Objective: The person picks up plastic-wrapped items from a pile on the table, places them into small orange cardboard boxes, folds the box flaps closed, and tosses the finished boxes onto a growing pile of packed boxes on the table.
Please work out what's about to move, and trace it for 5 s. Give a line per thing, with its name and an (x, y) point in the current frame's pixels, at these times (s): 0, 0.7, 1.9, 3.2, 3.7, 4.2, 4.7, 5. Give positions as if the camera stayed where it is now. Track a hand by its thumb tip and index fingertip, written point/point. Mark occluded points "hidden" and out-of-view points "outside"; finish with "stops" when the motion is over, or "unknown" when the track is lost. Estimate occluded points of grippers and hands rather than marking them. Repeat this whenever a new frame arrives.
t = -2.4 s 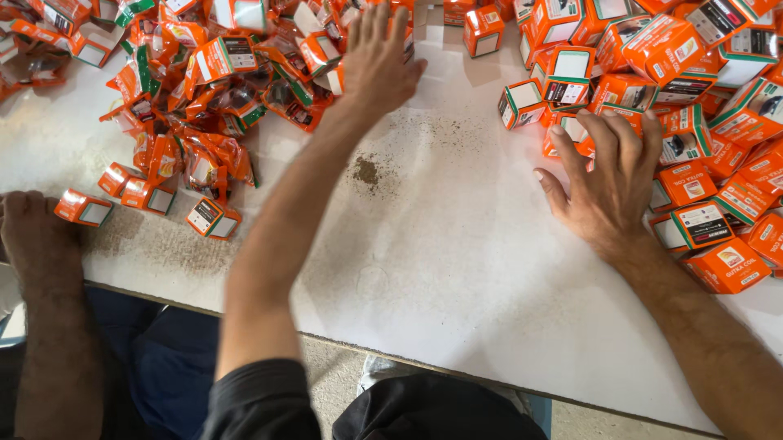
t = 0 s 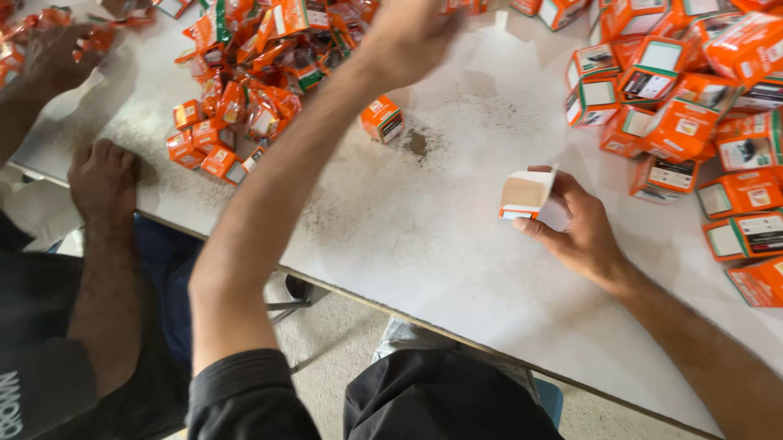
small orange cardboard box: (524, 197) (513, 207) (509, 226) (505, 226) (510, 227) (580, 146) hidden hidden
small orange cardboard box: (382, 119) (382, 119) (382, 119) (382, 119) (382, 119) (382, 119) (505, 198) (494, 205)
small orange cardboard box: hidden (415, 28) (389, 27) stops
left hand: (469, 11)/outside (383, 94)/(381, 47) (509, 247)/(513, 220) (487, 217)/(505, 197) (496, 246)/(504, 230) (472, 235)/(477, 204) (464, 224)/(496, 172) (368, 105)/(367, 57)
right hand: (519, 223)/(533, 174) (510, 233)/(516, 191) (503, 257)/(509, 204) (507, 249)/(516, 217) (505, 247)/(525, 214) (571, 180)/(592, 146) (505, 223)/(519, 170) (497, 234)/(508, 181)

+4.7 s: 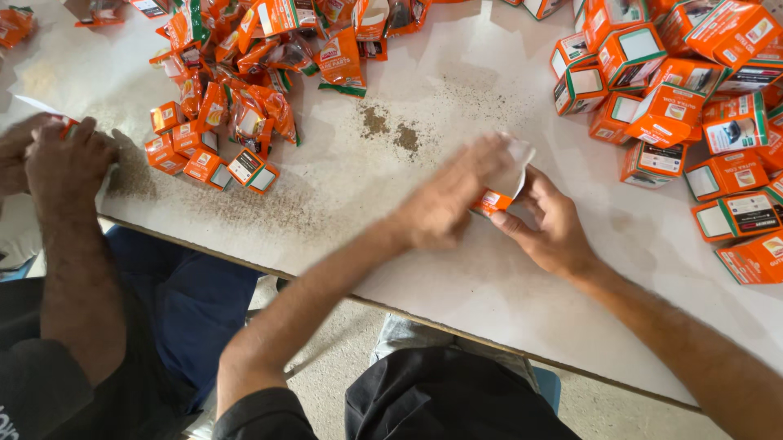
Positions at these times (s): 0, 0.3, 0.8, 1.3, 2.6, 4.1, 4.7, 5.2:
small orange cardboard box: (498, 191) (487, 198) (491, 204) (488, 202) (493, 214) (500, 156) (494, 180) (495, 182)
orange plastic-wrapped item: (341, 61) (354, 68) (472, 206) (480, 217) hidden hidden hidden hidden
orange plastic-wrapped item: hidden hidden (365, 43) (365, 43) (365, 43) (365, 43) (406, 103) (497, 205)
left hand: (456, 218)/(486, 165) (353, 101)/(349, 53) (462, 225)/(461, 188) (464, 222)/(475, 201) (479, 207)/(491, 194) (481, 182)/(485, 126) (398, 111)/(401, 78) (476, 217)/(493, 193)
right hand: (497, 215)/(509, 162) (489, 226)/(498, 174) (487, 233)/(494, 194) (487, 236)/(490, 195) (492, 233)/(496, 203) (488, 204)/(526, 139) (487, 214)/(499, 170) (491, 222)/(496, 179)

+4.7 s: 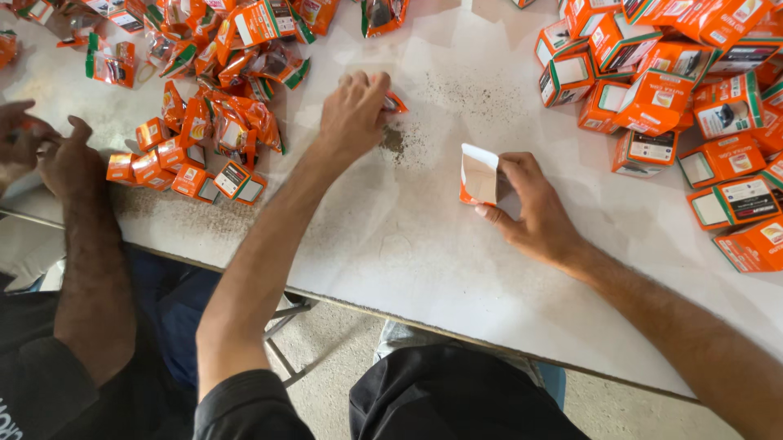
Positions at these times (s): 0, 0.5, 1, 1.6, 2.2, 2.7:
orange plastic-wrapped item: (389, 103) (481, 206) (482, 193) (476, 197) (466, 193) (474, 196)
left hand: (385, 109)/(385, 76) (467, 214)/(481, 191) (488, 202)/(480, 181) (483, 185)/(472, 171) (463, 188)/(467, 183) (473, 188)/(473, 169)
right hand: (479, 210)/(488, 165) (483, 218)/(486, 175) (477, 216)/(487, 175) (474, 222)/(487, 176) (475, 229)/(483, 177) (482, 217)/(491, 195)

